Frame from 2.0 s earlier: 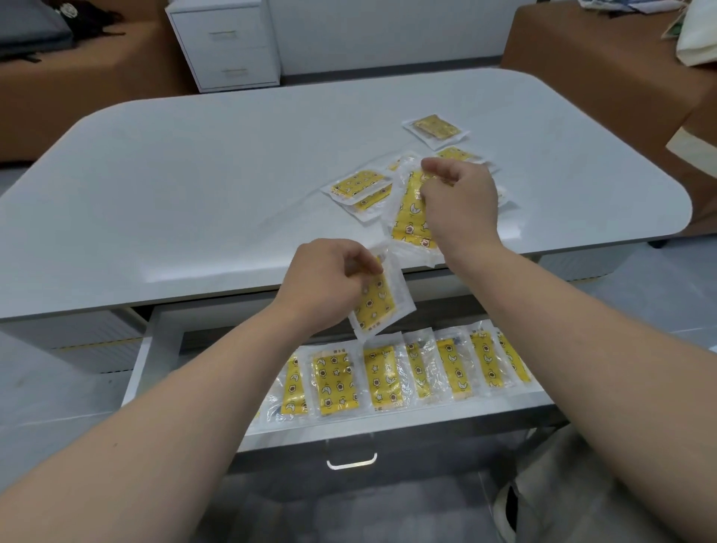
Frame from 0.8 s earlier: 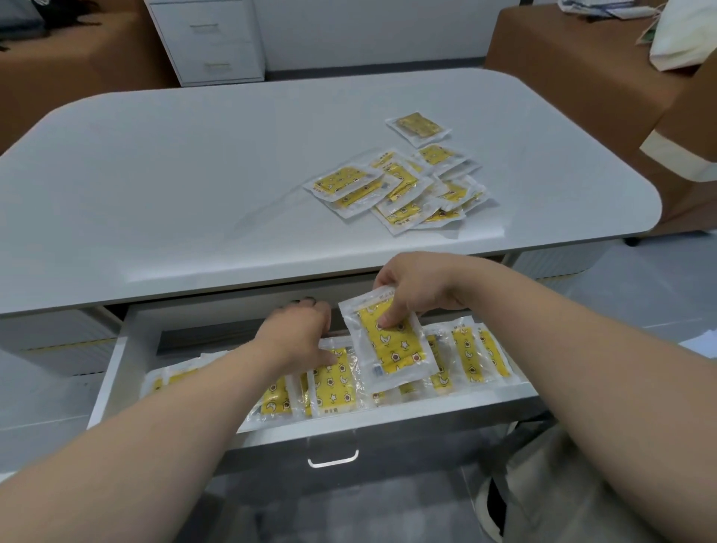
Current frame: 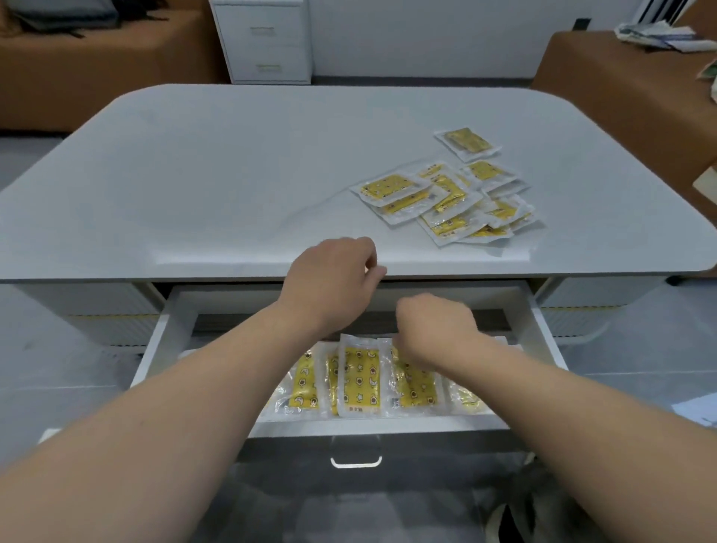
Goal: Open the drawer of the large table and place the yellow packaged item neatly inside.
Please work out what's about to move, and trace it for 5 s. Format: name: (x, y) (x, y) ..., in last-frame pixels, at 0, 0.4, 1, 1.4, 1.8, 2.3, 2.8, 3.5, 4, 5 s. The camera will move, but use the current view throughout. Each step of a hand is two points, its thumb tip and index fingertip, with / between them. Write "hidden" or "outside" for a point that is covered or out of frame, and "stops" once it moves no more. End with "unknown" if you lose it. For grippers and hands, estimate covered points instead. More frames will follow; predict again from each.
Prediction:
yellow packet in clear wrapper: (406, 203) (406, 203) (380, 225) (342, 245) (337, 284) (338, 280) (350, 269) (383, 302) (452, 333) (496, 373)
yellow packet in clear wrapper: (449, 226) (443, 225) (433, 224) (417, 230) (402, 263) (400, 268) (403, 271) (458, 380) (467, 377) (467, 377)
left hand: (381, 261)/(369, 263) (409, 242)/(401, 218) (377, 253)/(360, 255) (330, 253)/(318, 247) (340, 248)/(319, 259) (357, 268)/(315, 235) (350, 264)/(344, 245) (397, 299)/(375, 288) (430, 303)/(421, 277) (400, 244)/(390, 226)
right hand: (409, 329)/(407, 327) (420, 246)/(426, 248) (437, 234)/(443, 213) (405, 249)/(411, 246) (411, 268)/(397, 240) (402, 271)/(396, 253) (409, 269)/(397, 246) (450, 376)/(445, 327) (460, 348)/(457, 334) (432, 233)/(448, 235)

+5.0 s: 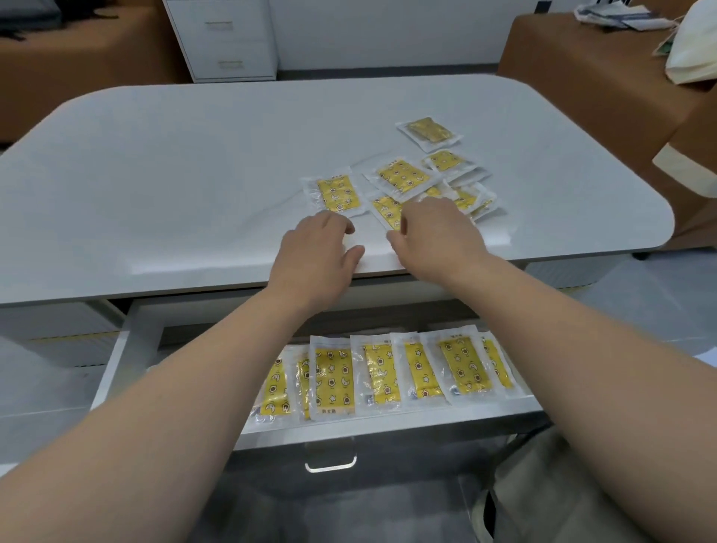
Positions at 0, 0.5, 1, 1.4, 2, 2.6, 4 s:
yellow packet in clear wrapper: (338, 193) (338, 193) (327, 227) (330, 248) (334, 258) (331, 261) (395, 351)
yellow packet in clear wrapper: (390, 210) (387, 232) (382, 252) (389, 284) (409, 313) (405, 316) (478, 323)
left hand: (359, 242)/(349, 223) (360, 246)/(336, 224) (329, 254)/(320, 258) (329, 258)/(322, 247) (328, 253)/(315, 235) (338, 260)/(301, 217) (400, 330)/(404, 321)
right hand: (392, 227)/(408, 229) (389, 233)/(401, 231) (373, 265)/(378, 237) (379, 284)/(379, 232) (424, 281)/(442, 285) (434, 301)/(437, 303) (491, 344)/(465, 322)

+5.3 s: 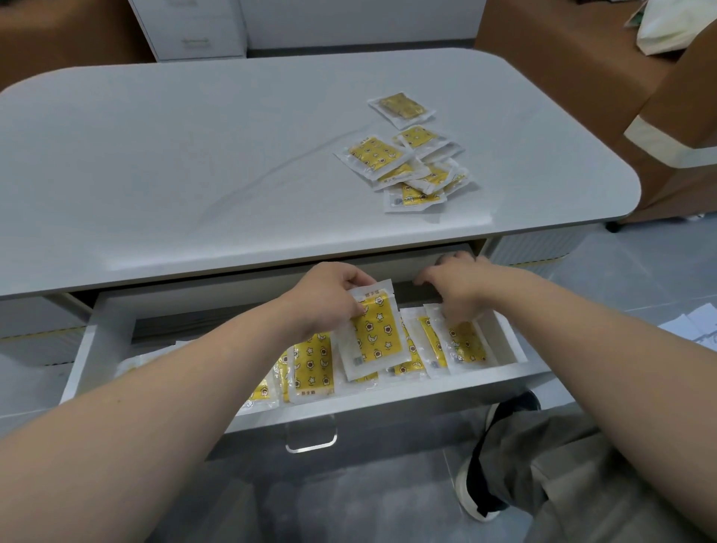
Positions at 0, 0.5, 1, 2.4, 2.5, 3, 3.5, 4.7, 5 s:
yellow packet in clear wrapper: (375, 328) (439, 331) (439, 341) stops
yellow packet in clear wrapper: (375, 153) (375, 153) (375, 153) (313, 191) (281, 211) (247, 276) (246, 264) (316, 329) (316, 329)
yellow packet in clear wrapper: (395, 172) (395, 172) (395, 172) (350, 164) (328, 175) (269, 204) (291, 172) (421, 327) (410, 345)
yellow packet in clear wrapper: (417, 196) (417, 196) (417, 196) (365, 216) (351, 222) (305, 248) stops
yellow packet in clear wrapper: (418, 137) (418, 137) (418, 137) (382, 139) (363, 144) (293, 171) (277, 177) stops
dark yellow packet in clear wrapper: (402, 107) (402, 107) (402, 107) (320, 121) (273, 135) (210, 192) (214, 201) stops
left hand: (367, 307)/(378, 288) (365, 291)/(371, 282) (370, 264)/(379, 259) (329, 140)/(318, 146) (289, 158)/(276, 159) (232, 211)/(230, 221) (212, 189)/(220, 237) (328, 260)/(319, 320) (339, 279)/(323, 323)
right hand: (451, 314)/(415, 278) (451, 331)/(458, 332) (430, 318)/(444, 313) (362, 164)/(383, 152) (344, 171)/(365, 158) (288, 195)/(302, 203) (325, 149)/(329, 164) (420, 315)/(416, 305) (403, 333)/(399, 323)

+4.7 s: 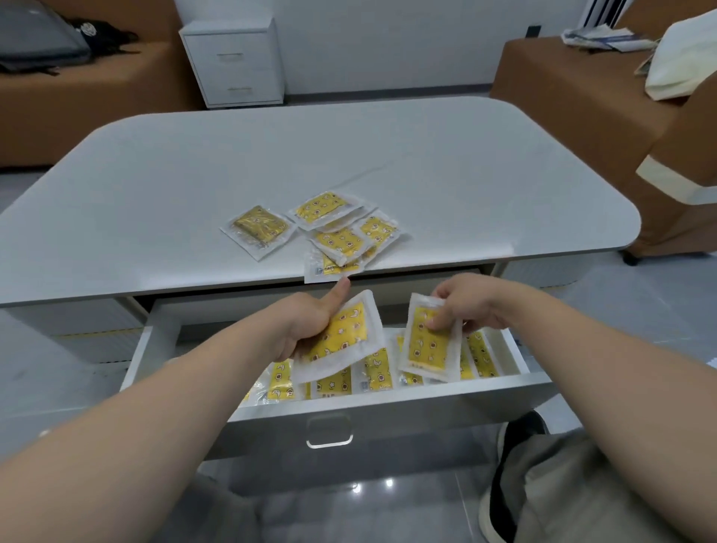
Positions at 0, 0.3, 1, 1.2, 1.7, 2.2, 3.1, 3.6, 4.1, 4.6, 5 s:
yellow packet in clear wrapper: (338, 334) (338, 333) (349, 326) (363, 334) (386, 361) stops
yellow packet in clear wrapper: (430, 337) (420, 355) stops
yellow packet in clear wrapper: (342, 242) (342, 242) (342, 242) (342, 242) (342, 242) (342, 242) (337, 230) (366, 215) (362, 232) (380, 321) (390, 348)
yellow packet in clear wrapper: (337, 265) (337, 265) (337, 265) (337, 265) (337, 265) (337, 265) (328, 261) (323, 264) (318, 260) (292, 282) (282, 309)
left hand: (351, 275)/(340, 328) (360, 290)/(344, 331) (337, 325)/(338, 328) (344, 332)/(343, 334) (337, 301)/(332, 301) (338, 275)/(323, 262) (318, 285)/(308, 264) (322, 268)/(304, 266) (329, 276)/(300, 235) (291, 275)/(277, 282) (286, 302)/(273, 301)
right hand: (430, 328)/(427, 319) (415, 345)/(411, 336) (390, 335)/(370, 313) (377, 318)/(379, 306) (396, 345)/(403, 331) (370, 253)/(379, 258) (353, 234)/(354, 236) (394, 198)/(385, 207) (385, 200)/(371, 211) (375, 312)/(357, 300) (378, 339)/(373, 327)

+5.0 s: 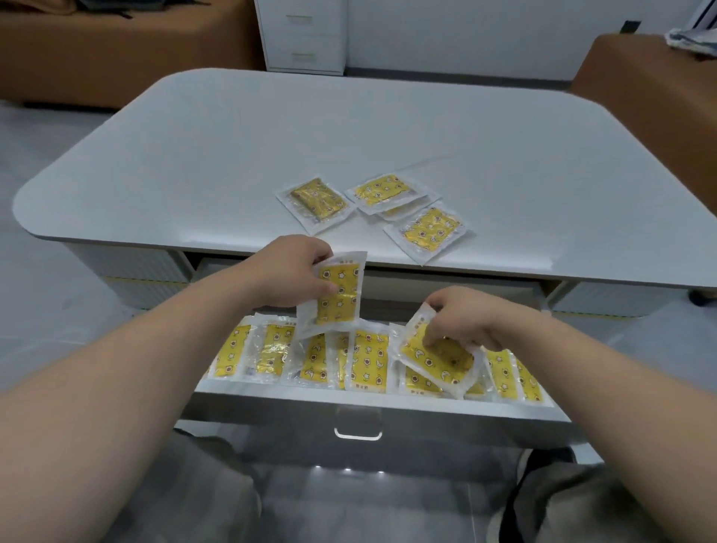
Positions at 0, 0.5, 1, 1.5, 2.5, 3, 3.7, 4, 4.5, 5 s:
yellow packet in clear wrapper: (438, 353) (383, 356) (385, 360) (397, 360) stops
yellow packet in clear wrapper: (337, 293) (321, 304) (342, 328) (362, 359) stops
yellow packet in clear wrapper: (430, 230) (430, 230) (430, 230) (430, 230) (430, 230) (436, 232) (446, 211) (433, 231) (427, 253) (409, 281)
yellow packet in clear wrapper: (381, 189) (381, 189) (381, 189) (381, 189) (381, 189) (382, 188) (396, 193) (397, 195) (419, 223) (379, 259)
left hand: (340, 286)/(327, 282) (325, 291)/(324, 287) (343, 312)/(344, 306) (360, 343)/(347, 322) (370, 228)/(361, 206) (399, 232)/(384, 218) (383, 206)/(387, 181) (374, 203)/(383, 168) (420, 242)/(432, 192) (376, 230)/(361, 194)
right hand: (427, 341)/(421, 326) (386, 343)/(382, 324) (393, 344)/(394, 310) (422, 325)/(409, 311) (435, 218)/(467, 204) (426, 237)/(462, 199) (446, 209)/(473, 187) (451, 223)/(458, 205) (435, 198)/(424, 219) (398, 223)/(393, 227)

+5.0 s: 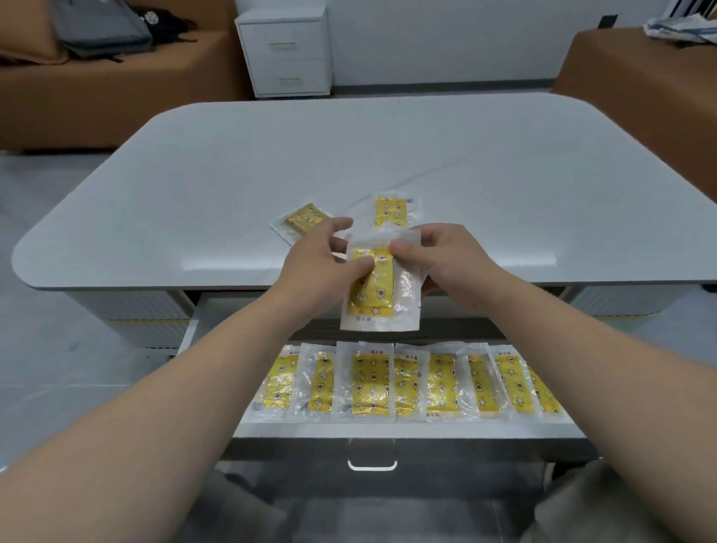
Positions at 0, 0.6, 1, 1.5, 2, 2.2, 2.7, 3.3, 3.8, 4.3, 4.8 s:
yellow packet in clear wrapper: (410, 302) (388, 340) (396, 353) (335, 362) (289, 379) stops
yellow packet in clear wrapper: (378, 282) (311, 373) (321, 384) stops
yellow packet in clear wrapper: (391, 212) (391, 212) (391, 212) (391, 212) (391, 212) (391, 212) (391, 212) (399, 268) (404, 268) (411, 284) (347, 284)
left hand: (371, 254)/(353, 219) (308, 359)/(312, 343) (322, 372)/(316, 345) (332, 355)/(334, 329) (294, 373)/(274, 341) (291, 374)/(271, 341) (341, 269)/(332, 263) (364, 263)/(366, 239) (377, 272)/(376, 245) (382, 290)/(389, 259) (351, 281)/(350, 265)
right hand: (392, 245)/(388, 250) (387, 326)/(374, 327) (390, 346)/(381, 308) (352, 353)/(339, 330) (350, 335)/(346, 319) (349, 332)/(347, 322) (387, 244)/(403, 222) (404, 257)/(401, 249) (398, 263)/(408, 243) (382, 275)/(405, 257) (366, 246)/(377, 253)

